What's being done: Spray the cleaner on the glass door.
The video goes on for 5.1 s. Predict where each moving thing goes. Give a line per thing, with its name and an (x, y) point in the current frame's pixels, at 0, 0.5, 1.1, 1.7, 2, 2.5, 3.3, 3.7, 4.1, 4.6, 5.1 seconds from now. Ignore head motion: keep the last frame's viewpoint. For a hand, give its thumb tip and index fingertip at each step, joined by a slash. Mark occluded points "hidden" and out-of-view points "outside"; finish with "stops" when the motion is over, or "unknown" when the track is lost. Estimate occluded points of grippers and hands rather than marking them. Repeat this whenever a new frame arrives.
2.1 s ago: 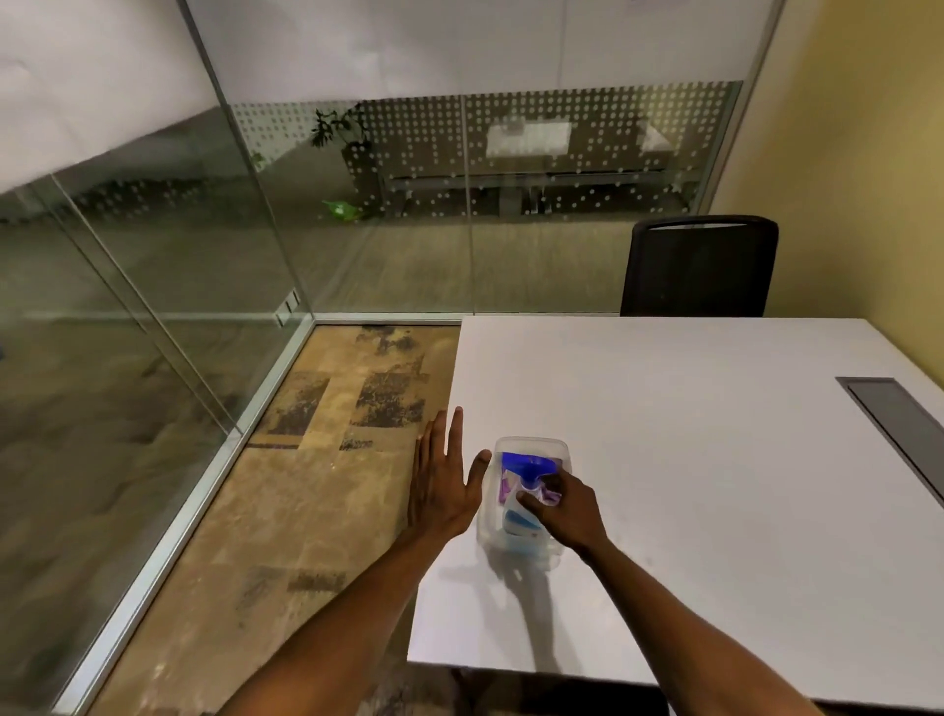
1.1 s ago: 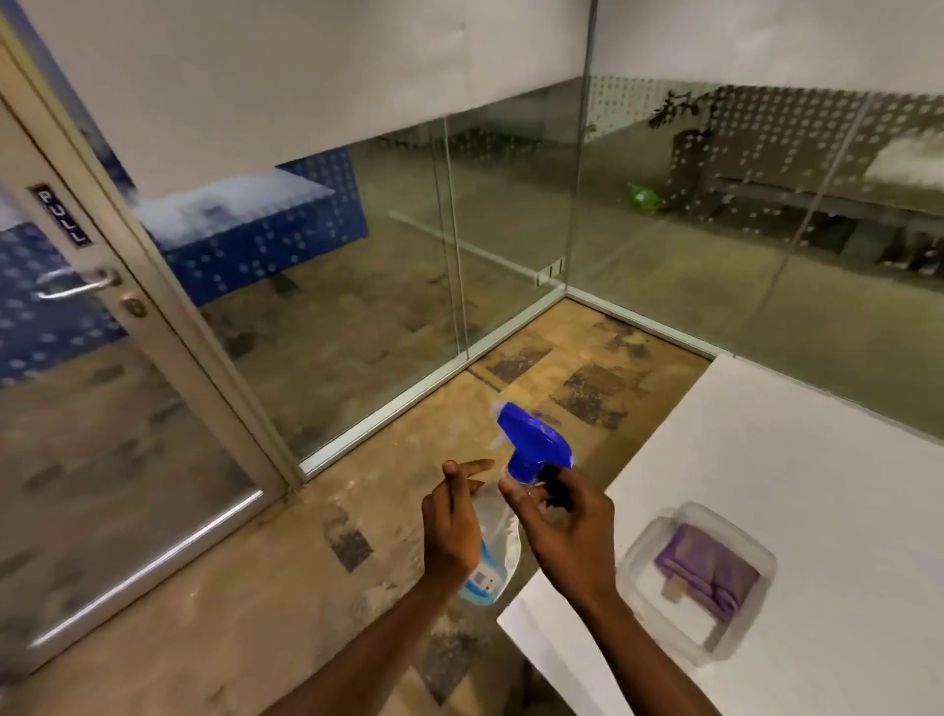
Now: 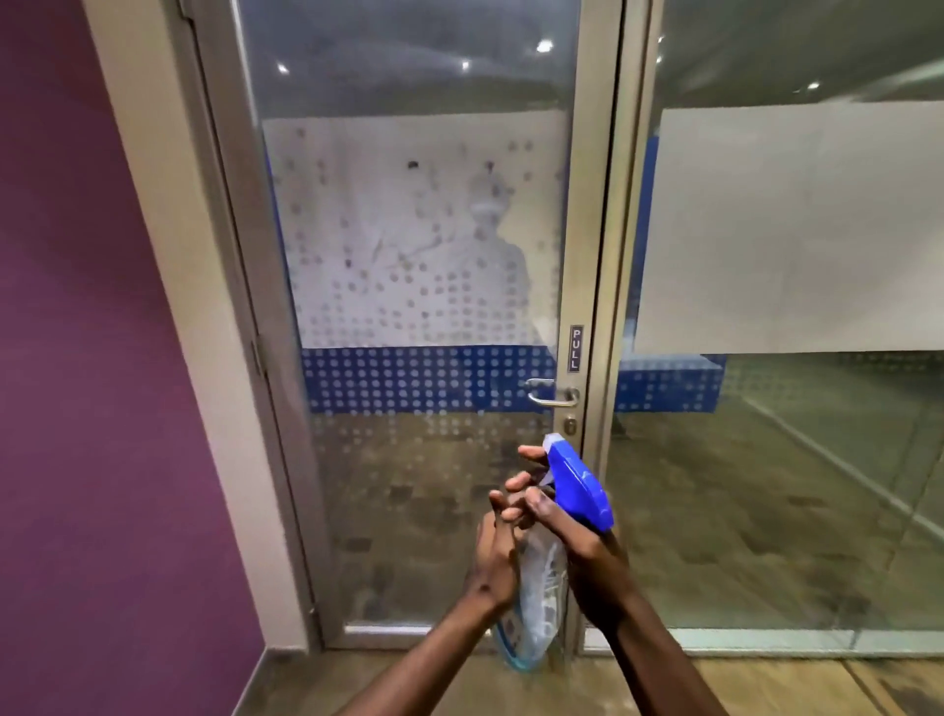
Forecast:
clear spray bottle with blue trigger head: (543, 568) (472, 441) (439, 331) (389, 261) (384, 254) (403, 259) (425, 277) (385, 298) (364, 311) (373, 328) (389, 337)
left hand: (512, 494)/(543, 487) (455, 403)/(484, 400) (428, 299)/(447, 317) (337, 199)/(319, 165) (361, 193)/(347, 156) (362, 195)/(348, 162) (372, 211)/(363, 176) (374, 242)/(366, 207) (351, 261)/(340, 230) (350, 268)/(329, 230) (351, 271)/(331, 232)
right hand: (525, 489)/(522, 454) (448, 374)/(451, 364) (427, 263)/(421, 271) (374, 194)/(384, 214) (375, 186)/(387, 214) (397, 195)/(407, 222) (428, 214)/(435, 237) (378, 242)/(388, 263) (357, 253)/(365, 274) (377, 275)/(380, 296) (397, 281)/(399, 297)

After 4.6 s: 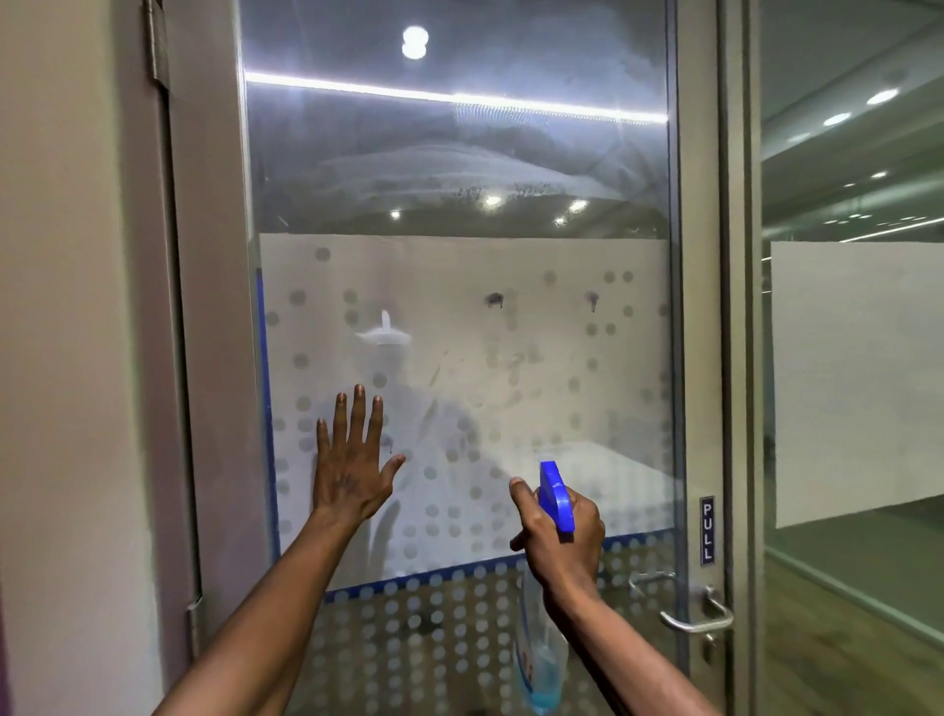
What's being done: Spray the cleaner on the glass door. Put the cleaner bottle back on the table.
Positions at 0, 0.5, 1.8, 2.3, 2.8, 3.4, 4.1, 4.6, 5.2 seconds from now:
clear spray bottle with blue trigger head: (540, 598) (576, 615) outside outside hidden hidden hidden hidden hidden
left hand: (404, 456)/(370, 397) (405, 459)/(374, 399) (704, 667)/(768, 686) outside outside unknown
right hand: (518, 482)/(533, 524) (557, 490)/(562, 519) (749, 630)/(744, 616) outside unknown

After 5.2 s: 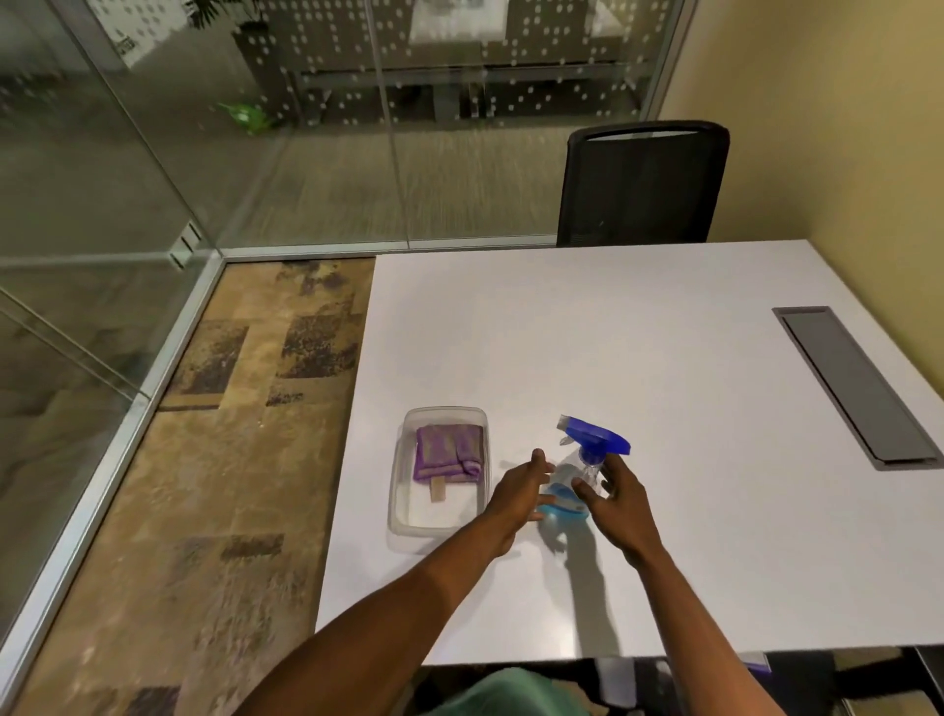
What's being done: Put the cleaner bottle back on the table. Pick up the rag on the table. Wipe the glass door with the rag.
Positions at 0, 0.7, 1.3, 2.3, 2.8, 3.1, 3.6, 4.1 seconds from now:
purple cleaning rag: (448, 453) (448, 453) (449, 444) (386, 469) (283, 525) (133, 619) outside outside
left hand: (538, 449)/(556, 468) (431, 450)/(458, 463) (364, 451)/(390, 455) (377, 470)/(376, 427) (245, 518)/(261, 503) (43, 621)/(73, 579) outside outside
right hand: (578, 483)/(581, 451) (479, 517)/(479, 507) (426, 463)/(430, 440) (394, 416)/(372, 409) (263, 425)/(252, 424) (126, 519)/(147, 494) outside outside

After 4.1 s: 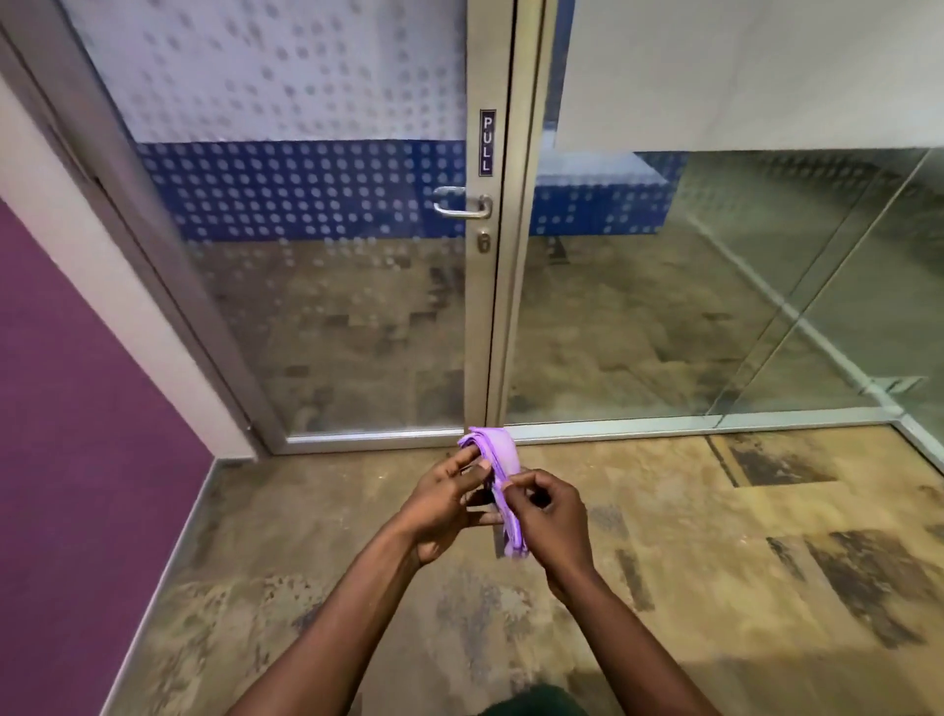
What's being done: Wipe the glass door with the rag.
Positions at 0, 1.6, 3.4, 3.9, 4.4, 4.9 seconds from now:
purple cleaning rag: (500, 484) (378, 311) hidden hidden (249, 79) outside
left hand: (495, 469)/(503, 450) (372, 312)/(379, 293) unknown
right hand: (506, 492)/(503, 496) (390, 314)/(374, 305) unknown

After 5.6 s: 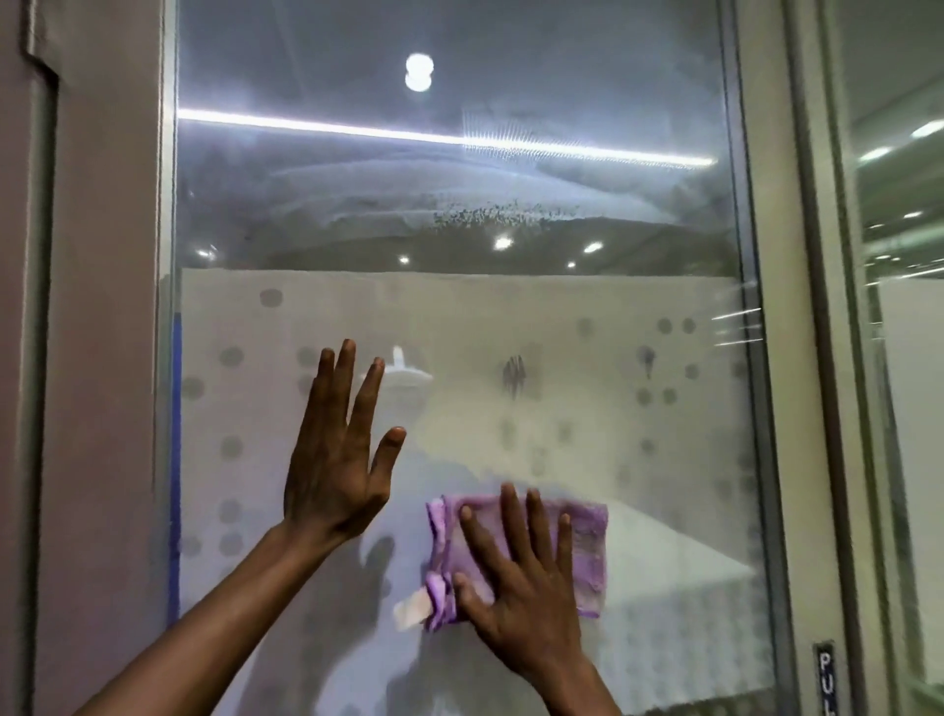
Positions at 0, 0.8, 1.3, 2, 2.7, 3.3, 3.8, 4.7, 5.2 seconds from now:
purple cleaning rag: (516, 561) (560, 461) (572, 357) (478, 292) (303, 316) (337, 359) (365, 419) (364, 396) (392, 561)
left hand: (396, 424)/(373, 357) (427, 372)/(393, 303) (435, 384)/(392, 303) (302, 374)/(246, 303) (247, 356)/(219, 288) (304, 367)/(284, 305) (335, 441)/(317, 376) (251, 373)/(226, 313) (294, 491)/(267, 426)
right hand: (462, 570)/(472, 507) (514, 479)/(518, 417) (520, 367)/(539, 304) (420, 295)/(444, 233) (226, 342)/(241, 263) (352, 368)/(351, 306) (366, 434)/(365, 371) (332, 404)/(335, 350) (358, 567)/(366, 500)

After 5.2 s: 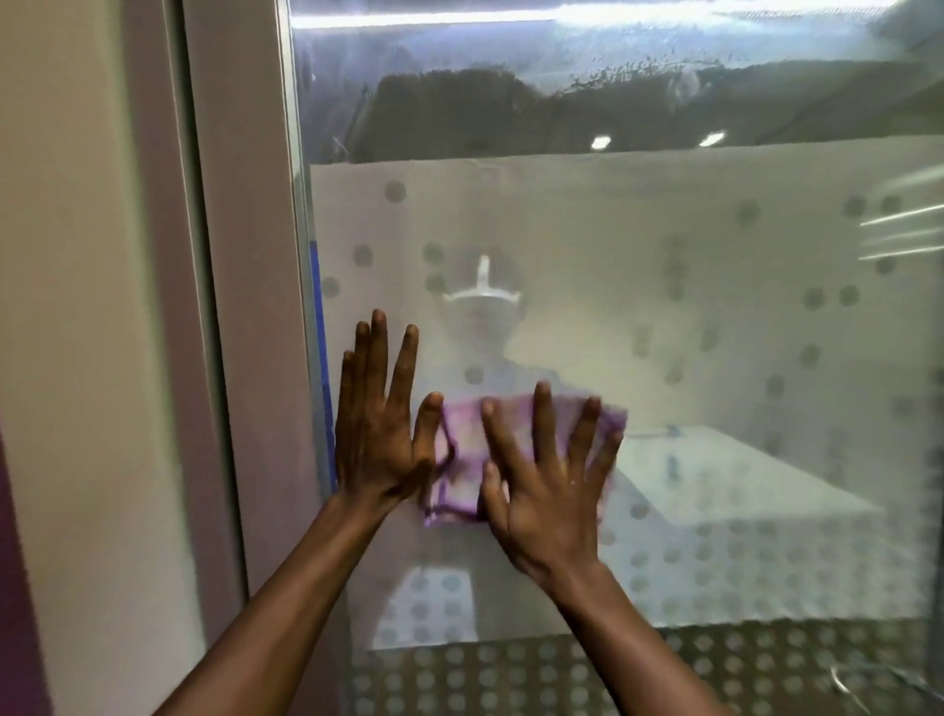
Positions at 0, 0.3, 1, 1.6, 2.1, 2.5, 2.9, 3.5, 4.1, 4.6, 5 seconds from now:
purple cleaning rag: (524, 458) (539, 333) (733, 412) (806, 515) (669, 402) (883, 319) (676, 282) (786, 193) (492, 434) (554, 608) (749, 570)
left hand: (431, 388)/(403, 324) (462, 383)/(435, 323) (477, 411)/(444, 348) (485, 418)/(458, 353) (482, 419)/(449, 355) (486, 420)/(452, 352) (493, 422)/(460, 351) (498, 416)/(463, 349) (436, 416)/(388, 347) (562, 485)/(537, 415) (558, 492)/(539, 425)
right hand: (490, 461)/(497, 400) (506, 336)/(526, 278) (668, 410)/(752, 374) (766, 516)/(818, 470) (643, 403)/(656, 344) (853, 329)/(920, 295) (623, 317)/(661, 235) (729, 198)/(810, 159) (443, 448)/(449, 389) (512, 615)/(509, 564) (713, 557)/(733, 503)

